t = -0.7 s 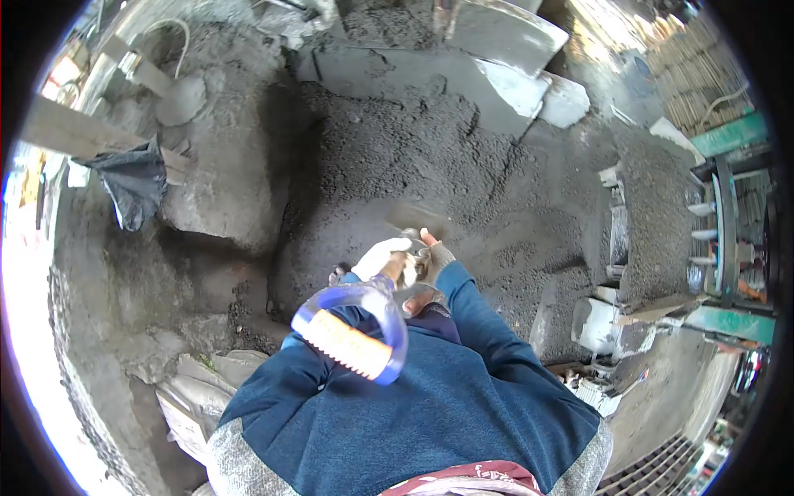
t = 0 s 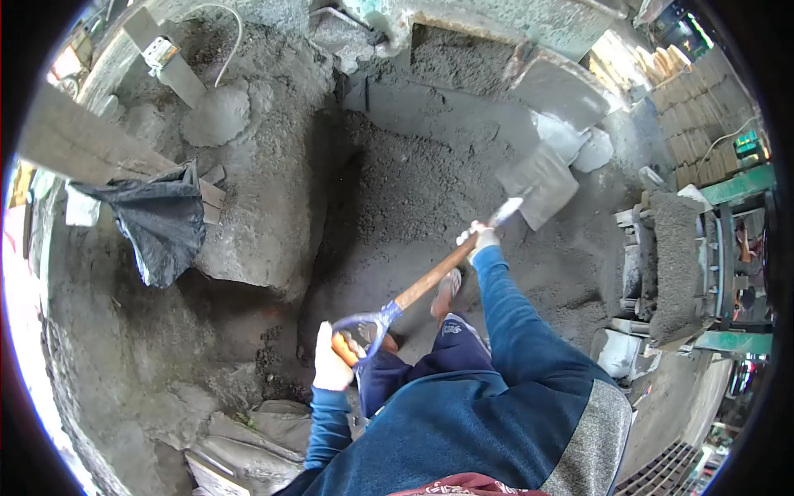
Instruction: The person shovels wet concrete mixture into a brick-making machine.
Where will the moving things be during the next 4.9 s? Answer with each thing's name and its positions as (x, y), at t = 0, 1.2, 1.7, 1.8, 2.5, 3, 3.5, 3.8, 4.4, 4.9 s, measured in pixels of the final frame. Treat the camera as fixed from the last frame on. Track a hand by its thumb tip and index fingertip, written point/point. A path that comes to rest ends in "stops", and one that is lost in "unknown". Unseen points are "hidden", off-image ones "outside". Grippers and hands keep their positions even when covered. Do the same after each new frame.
shovel with wooden shaft and blue D-grip: (449, 263) (466, 256) (686, 186) (694, 210) (659, 299) (537, 319) (606, 344) (606, 342) (675, 304) (633, 341)
left hand: (325, 330)/(344, 341) (349, 309)/(369, 321) (624, 161)/(618, 156) (652, 215)/(658, 198) (539, 226)/(535, 239) (559, 285)/(555, 291) (648, 345)/(642, 349) (647, 345)/(644, 343) (688, 303)/(687, 303) (666, 341)/(663, 343)
right hand: (471, 225)/(472, 230) (469, 237)/(471, 239) (688, 183)/(685, 185) (695, 208)/(692, 210) (583, 356)/(584, 359) (499, 435)/(508, 448) (467, 436)/(466, 430) (490, 449)/(485, 444) (622, 361)/(617, 357) (508, 409)/(506, 409)

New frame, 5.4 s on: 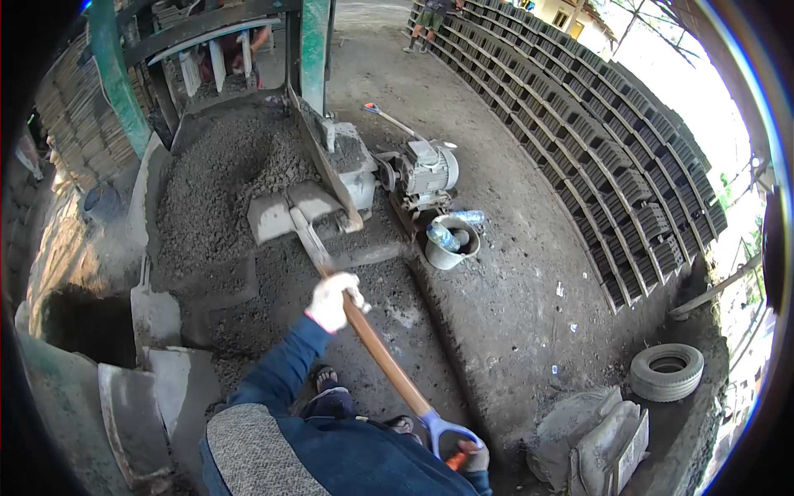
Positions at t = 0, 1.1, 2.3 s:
shovel with wooden shaft and blue D-grip: (355, 317) (300, 311) (339, 428)
left hand: (351, 278)/(354, 281) (266, 279)/(341, 275) (325, 427)/(330, 427)

